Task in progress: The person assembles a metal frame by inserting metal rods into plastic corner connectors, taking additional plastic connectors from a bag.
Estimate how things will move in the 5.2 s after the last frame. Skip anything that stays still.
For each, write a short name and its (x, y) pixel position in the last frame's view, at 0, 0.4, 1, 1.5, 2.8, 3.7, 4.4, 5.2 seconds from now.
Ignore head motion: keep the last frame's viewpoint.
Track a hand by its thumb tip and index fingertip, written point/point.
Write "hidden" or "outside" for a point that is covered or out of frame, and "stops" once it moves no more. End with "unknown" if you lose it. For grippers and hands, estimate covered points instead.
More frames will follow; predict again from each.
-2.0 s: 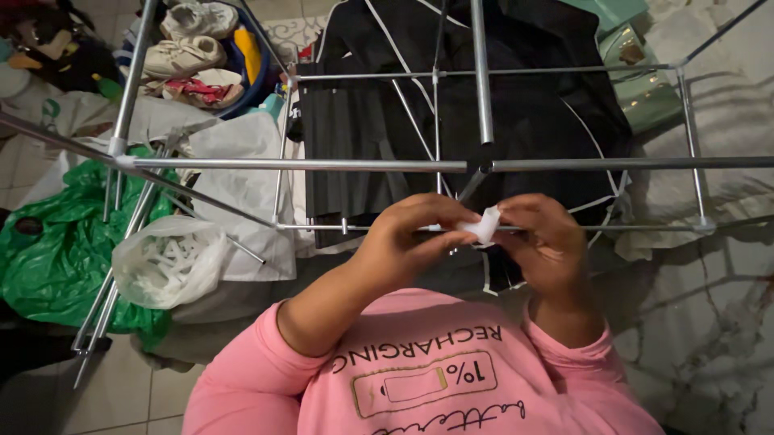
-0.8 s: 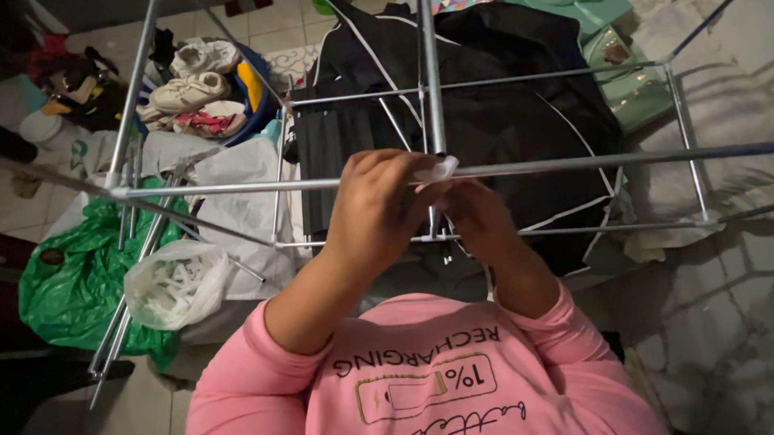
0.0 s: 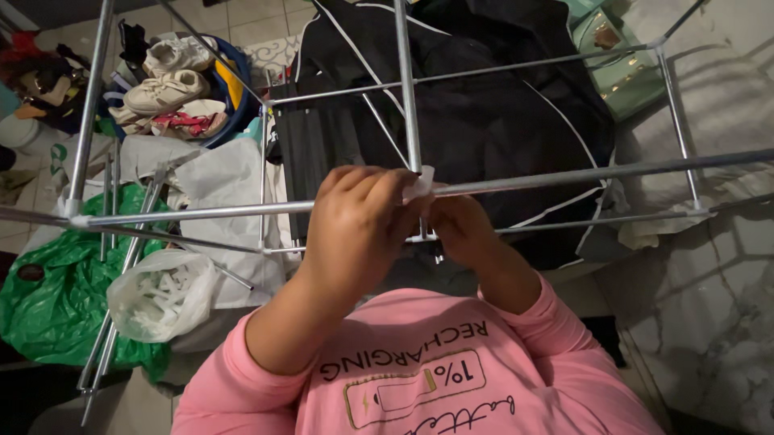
white plastic corner connector: (420, 185) (422, 188) (428, 197) (428, 202) (420, 198) (426, 193) stops

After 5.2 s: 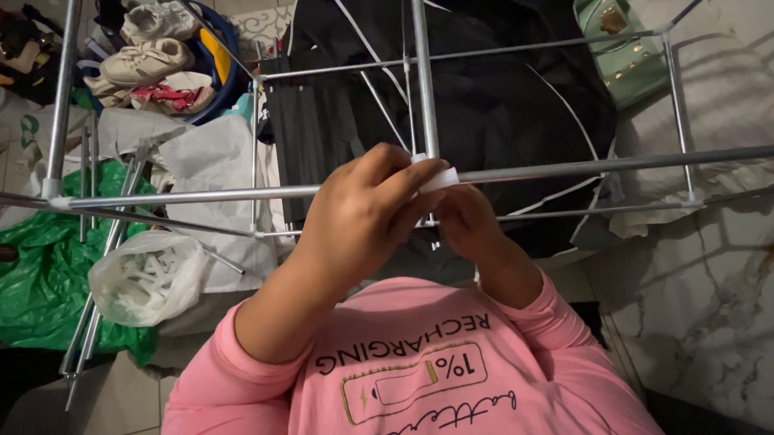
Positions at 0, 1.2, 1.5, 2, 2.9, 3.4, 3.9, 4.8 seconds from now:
metal rod frame: (432, 146) (424, 155) (420, 153) (420, 151) (416, 150) (414, 158) (412, 159) (432, 134)
left hand: (436, 199)/(440, 163) (423, 207)/(426, 173) (429, 205)/(425, 173) (433, 208)/(442, 158) (437, 205)/(453, 157) (439, 214)/(454, 169) (434, 214)/(452, 168) (459, 205)/(452, 130)
right hand: (438, 204)/(428, 203) (434, 208)/(424, 204) (433, 207)/(424, 202) (434, 209)/(421, 202) (435, 206)/(424, 201) (429, 212)/(415, 195) (432, 209)/(419, 197) (453, 217)/(435, 210)

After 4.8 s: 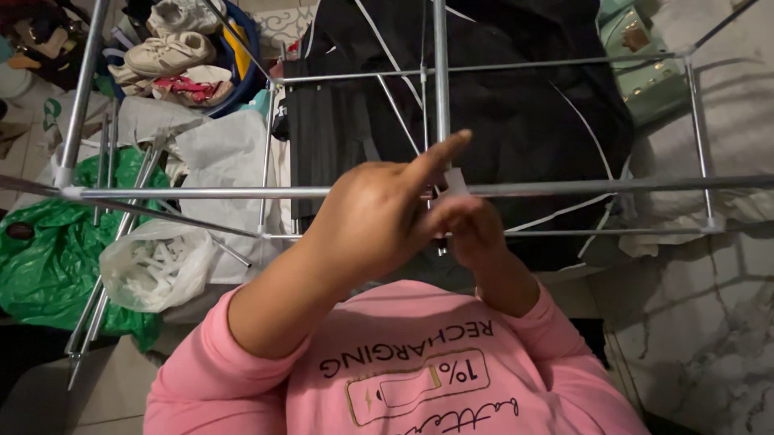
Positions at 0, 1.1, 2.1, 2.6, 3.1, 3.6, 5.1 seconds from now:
white plastic corner connector: (453, 185) (452, 203) (451, 196) (451, 198) (449, 197) (450, 191) (456, 191)
metal rod frame: (444, 135) (451, 164) (456, 145) (456, 163) (453, 162) (453, 153) (461, 151)
left hand: (465, 205)/(463, 131) (463, 224)/(472, 179) (458, 224)/(460, 156) (451, 222)/(436, 194) (452, 221)/(429, 201) (441, 214)/(430, 193) (424, 218)/(432, 188)

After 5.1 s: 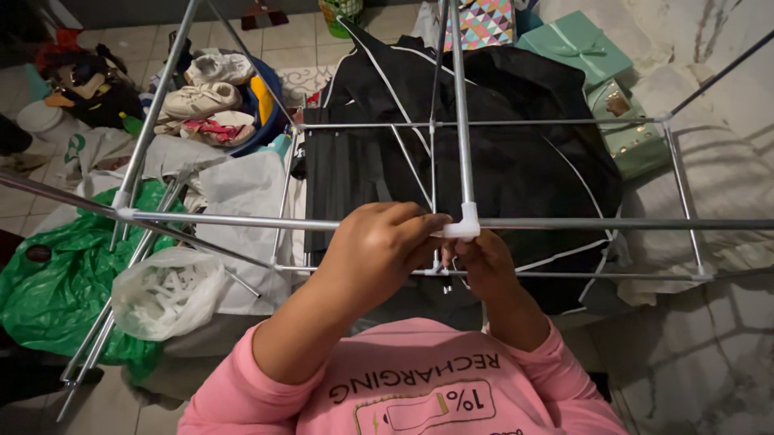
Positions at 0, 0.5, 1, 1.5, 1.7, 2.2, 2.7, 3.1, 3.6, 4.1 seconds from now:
left hand: (436, 248)/(445, 221) (436, 248)/(444, 222) (460, 246)/(446, 233) (460, 244)/(446, 233) (462, 243)/(448, 230) (463, 244)/(446, 233) (465, 243)/(444, 237) (465, 249)/(446, 243) stops
right hand: (462, 245)/(451, 245) (459, 245)/(455, 242) (504, 244)/(488, 218) (612, 216)/(569, 239) (615, 222)/(572, 245) (613, 221)/(571, 244) (614, 222)/(571, 243) (613, 222)/(573, 247) (607, 222)/(568, 246) (602, 218)/(565, 238)

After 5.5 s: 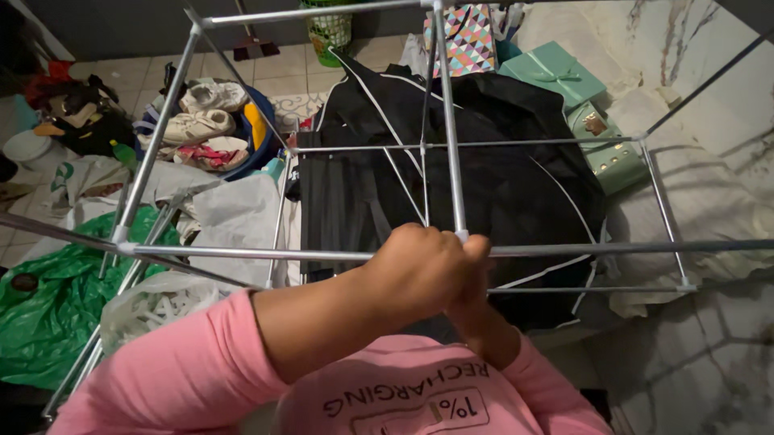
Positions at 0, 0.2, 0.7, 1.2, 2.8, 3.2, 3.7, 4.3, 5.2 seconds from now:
white plastic corner connector: (463, 238) (464, 237) (468, 234) (491, 229) (83, 335) (160, 329) hidden hidden hidden
metal rod frame: (461, 221) (463, 221) (470, 218) (474, 201) (295, 232) stops
left hand: (466, 274)/(462, 255) (463, 276)/(464, 258) (460, 276)/(469, 250) (468, 275)/(476, 256) (95, 326)/(84, 319) (168, 321)/(163, 312) (181, 297)/(185, 287) (208, 288)/(204, 278) (140, 314)/(154, 301)
right hand: (435, 254)/(456, 245) (436, 257)/(452, 248) (443, 260)/(455, 249) (456, 263)/(460, 243) (329, 267)/(322, 260) (231, 292)/(228, 297) (234, 298)/(229, 302) (247, 300)/(244, 300) (226, 307)/(221, 298)

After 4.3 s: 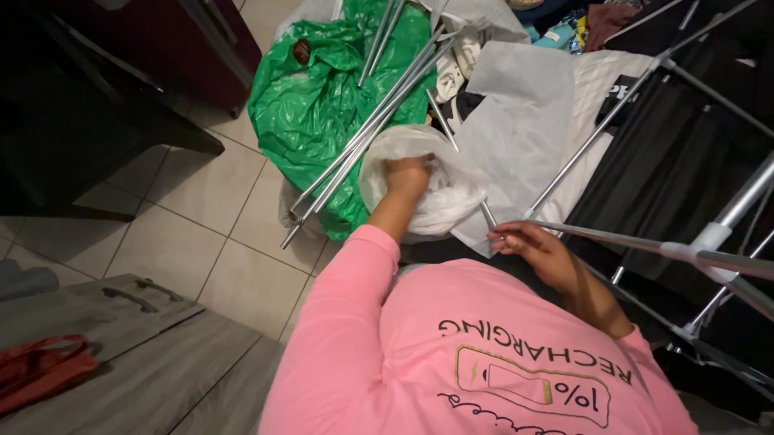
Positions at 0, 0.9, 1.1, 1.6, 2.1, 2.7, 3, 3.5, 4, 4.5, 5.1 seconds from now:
white plastic multi-way connector: hidden (444, 205) (483, 228) (563, 261) (703, 340) outside outside outside outside outside outside
metal rod frame: (738, 285) (738, 285) (738, 285) (738, 285) (738, 285) outside outside outside outside outside outside
left hand: (431, 168)/(431, 154) (435, 204)/(448, 194) (468, 224)/(478, 210) (552, 282)/(576, 249) (710, 362)/(745, 343) outside outside outside outside outside outside
right hand: (512, 239)/(498, 229) (507, 244)/(497, 226) (506, 256)/(506, 225) (559, 269)/(574, 253) (659, 329)/(682, 317) outside outside outside outside outside outside

